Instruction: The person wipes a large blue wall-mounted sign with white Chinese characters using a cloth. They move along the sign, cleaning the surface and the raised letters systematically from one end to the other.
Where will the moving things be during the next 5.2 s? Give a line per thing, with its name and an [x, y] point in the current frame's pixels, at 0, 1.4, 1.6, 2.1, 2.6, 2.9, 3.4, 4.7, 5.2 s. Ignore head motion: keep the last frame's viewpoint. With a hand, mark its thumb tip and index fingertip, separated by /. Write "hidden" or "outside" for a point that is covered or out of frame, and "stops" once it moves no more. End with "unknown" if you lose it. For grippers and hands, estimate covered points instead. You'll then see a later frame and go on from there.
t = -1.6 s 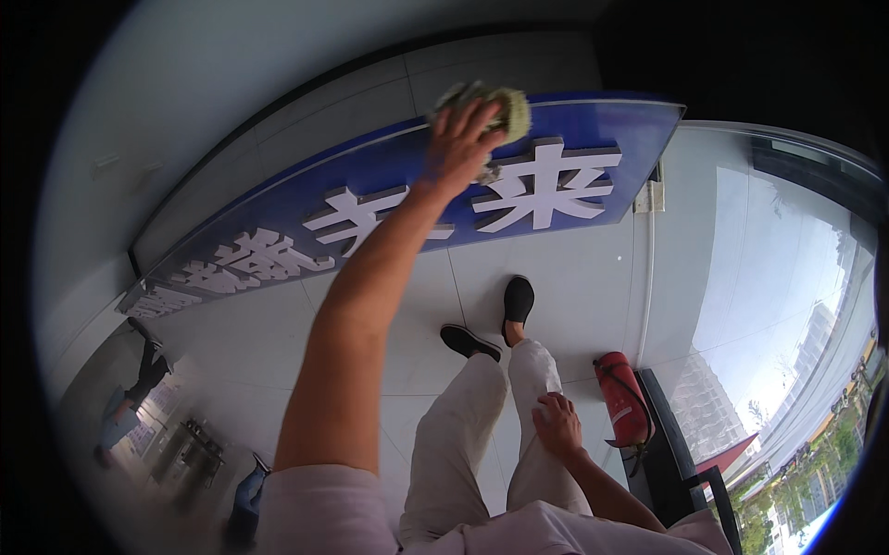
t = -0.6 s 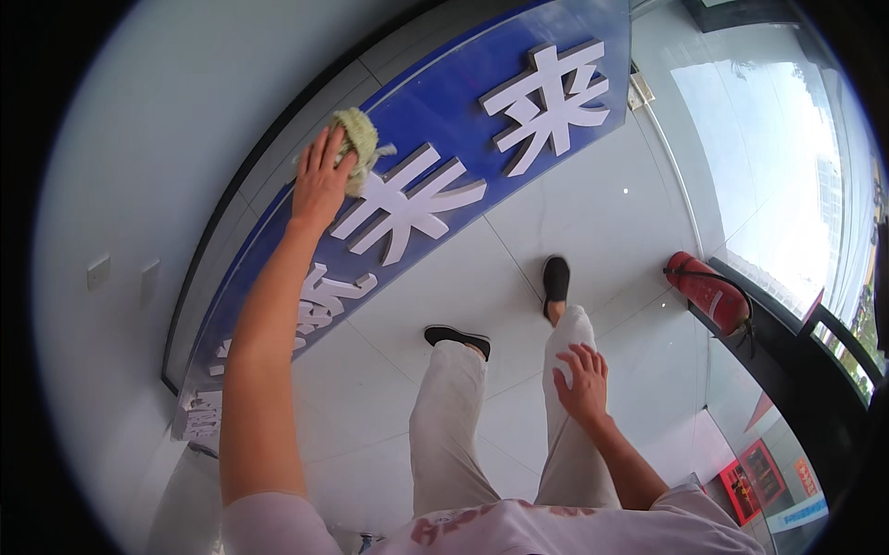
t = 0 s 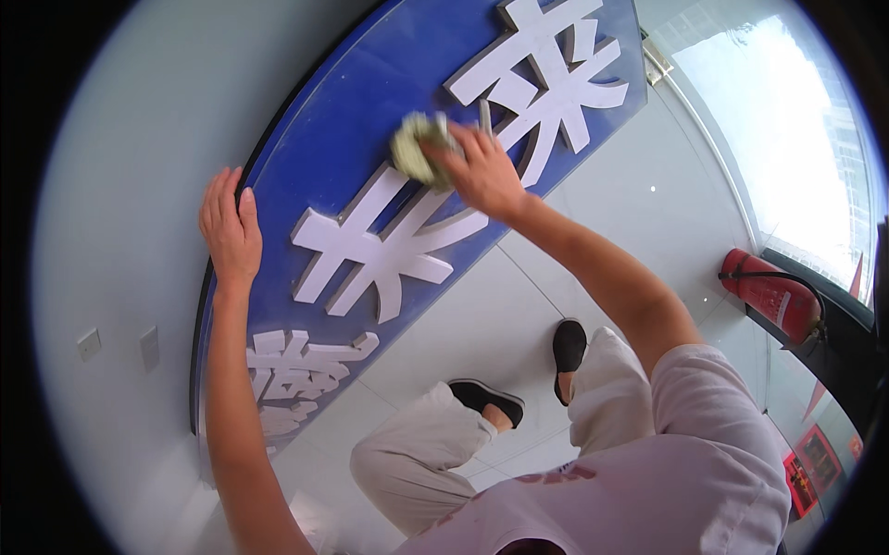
green cleaning cloth: [425, 150] [504, 186] [514, 243] [556, 178] [622, 107] [519, 207] [585, 113] [595, 41] [594, 12]
left hand: [245, 194]/[236, 173] [233, 189]/[232, 180] [230, 187]/[229, 181] [221, 191]/[217, 183] [217, 198]/[218, 190] [215, 207]/[216, 199] [216, 204]/[215, 200] [243, 186]/[242, 183] [258, 177]/[255, 186]
right hand: [457, 171]/[424, 145] [488, 211]/[499, 192] [526, 232]/[522, 220] [545, 179]/[555, 157] [609, 110]/[632, 98] [520, 226]/[535, 194] [573, 130]/[579, 116] [600, 50]/[602, 27] outside

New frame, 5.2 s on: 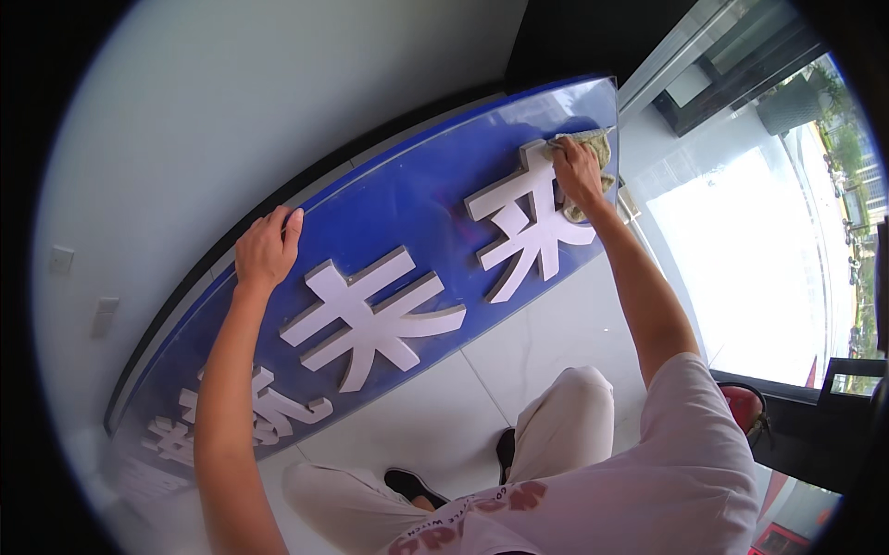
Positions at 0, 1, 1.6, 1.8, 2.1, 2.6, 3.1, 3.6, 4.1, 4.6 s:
green cleaning cloth: [589, 164] [389, 245] [428, 242] [409, 276] [320, 315] [350, 329] [248, 282] [303, 293] [337, 356] [278, 385]
left hand: [298, 214]/[287, 220] [257, 202]/[269, 196] [203, 263]/[212, 265] [201, 264]/[207, 269] [207, 259]/[212, 265] [208, 263]/[211, 275] [187, 259]/[200, 252] [193, 257]/[205, 251] stops
right hand: [561, 149]/[559, 143] [358, 260]/[344, 237] [410, 249]/[390, 241] [378, 258]/[370, 242] [289, 344]/[272, 338] [336, 301]/[333, 291] [249, 314]/[232, 284] [314, 301]/[305, 276] [347, 352]/[341, 333] [293, 387]/[290, 373]

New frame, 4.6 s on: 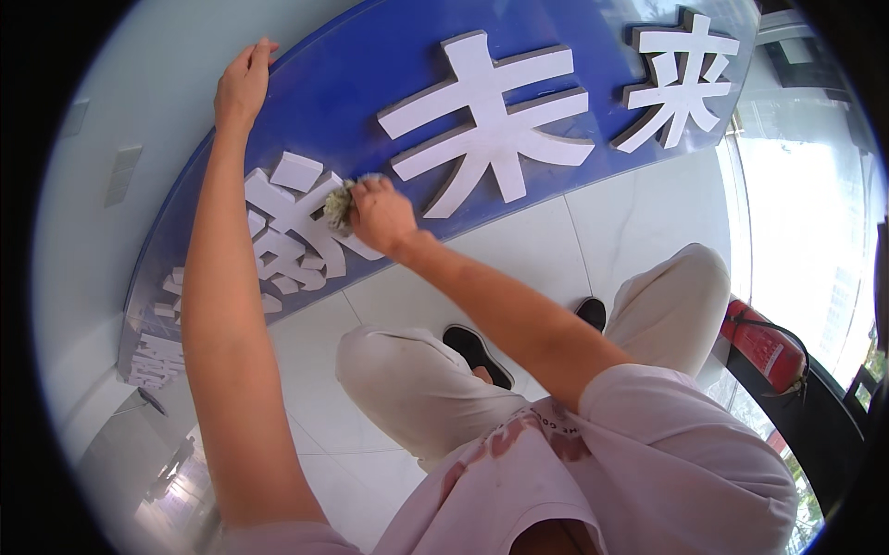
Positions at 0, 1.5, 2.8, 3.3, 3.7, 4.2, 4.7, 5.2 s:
green cleaning cloth: [346, 207] [564, 113] [573, 140] [560, 138] [614, 106] [604, 120] [628, 114] [575, 106]
left hand: [265, 43]/[273, 48] [295, 36]/[300, 46] [250, 63]/[250, 77] [235, 67]/[240, 83] [239, 64]/[242, 81] stops
right hand: [365, 209]/[363, 193] [560, 97]/[578, 85] [547, 136]/[558, 132] [557, 150]/[548, 135] [596, 114]/[603, 90] [593, 136]/[602, 117] [626, 120]/[636, 106] [590, 109]/[585, 101]

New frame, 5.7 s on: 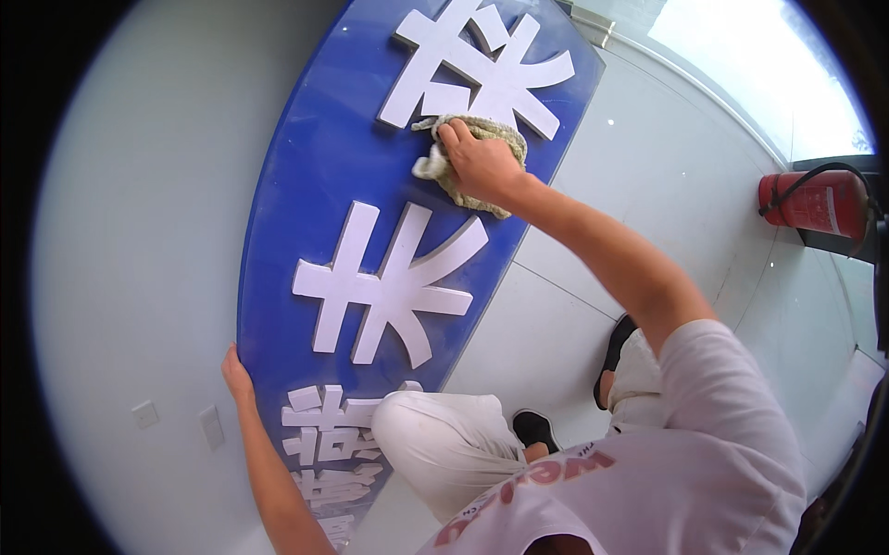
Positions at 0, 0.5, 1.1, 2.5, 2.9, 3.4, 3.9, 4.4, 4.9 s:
green cleaning cloth: [472, 160] [493, 156] [489, 157] [485, 100] [494, 108] [539, 128] [538, 140] [556, 95] [590, 107]
right hand: [452, 171]/[445, 131] [490, 168]/[498, 132] [488, 150]/[491, 131] [448, 119]/[439, 83] [483, 111]/[481, 97] [530, 150]/[522, 127] [524, 159]/[520, 139] [544, 111]/[534, 94] [578, 109]/[574, 89]

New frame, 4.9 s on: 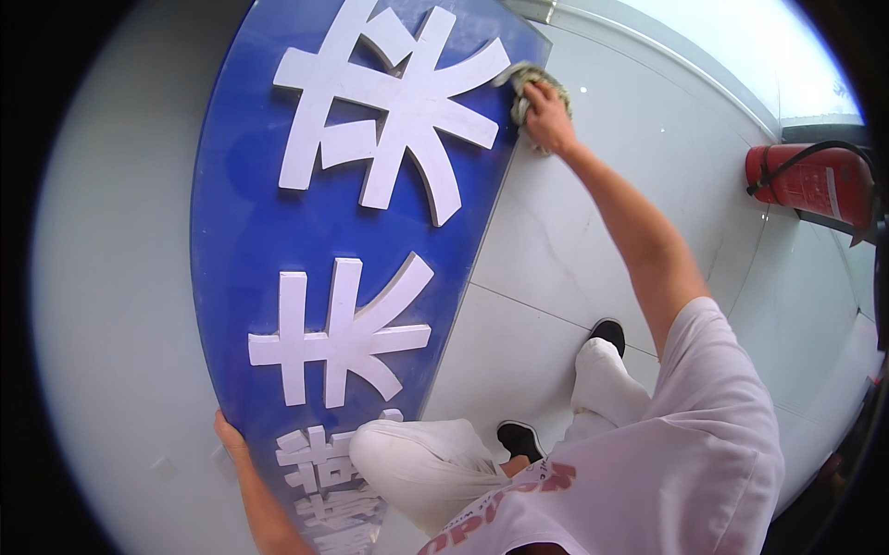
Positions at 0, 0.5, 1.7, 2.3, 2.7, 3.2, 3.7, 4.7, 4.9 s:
green cleaning cloth: [536, 97] [492, 264] [435, 303] [352, 361] [358, 340] [281, 341] [454, 332] [343, 322] [348, 327]
left hand: [215, 409]/[228, 405] [221, 410]/[228, 405] [225, 397]/[231, 394] [225, 393]/[234, 393] stops
right hand: [522, 102]/[515, 79] [499, 290]/[474, 268] [429, 312]/[431, 295] [353, 358]/[356, 347] [386, 336]/[363, 338] [294, 330]/[261, 337] [457, 313]/[440, 314] [343, 337]/[323, 318] [348, 322]/[323, 315]

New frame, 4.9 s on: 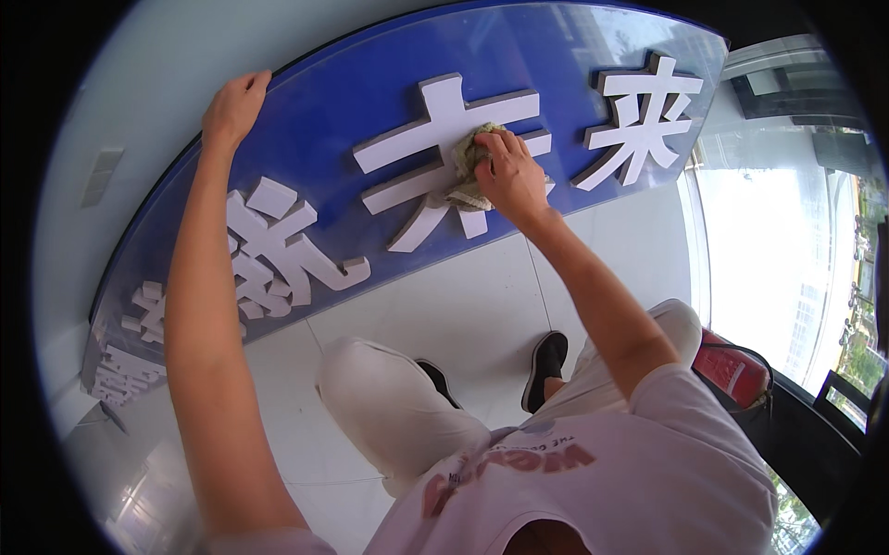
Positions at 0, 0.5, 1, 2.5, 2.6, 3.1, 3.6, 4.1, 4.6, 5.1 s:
green cleaning cloth: [482, 166] [508, 162] [486, 23] [355, 215] [364, 205] [390, 182] [434, 143] [326, 186] [377, 196] [404, 206]
left hand: [266, 68]/[258, 86] [267, 68]/[260, 89] [260, 59]/[267, 70] [334, 202]/[318, 183] [391, 216]/[367, 196] [410, 200]/[419, 173] [458, 152]/[482, 123] [327, 182]/[295, 176] [373, 211]/[359, 198] [405, 224]/[393, 211]
right hand: [485, 164]/[480, 138] [525, 153]/[509, 135] [464, 40]/[476, 1] [384, 217]/[368, 200] [406, 167]/[379, 155] outside/[436, 0] outside outside outside outside

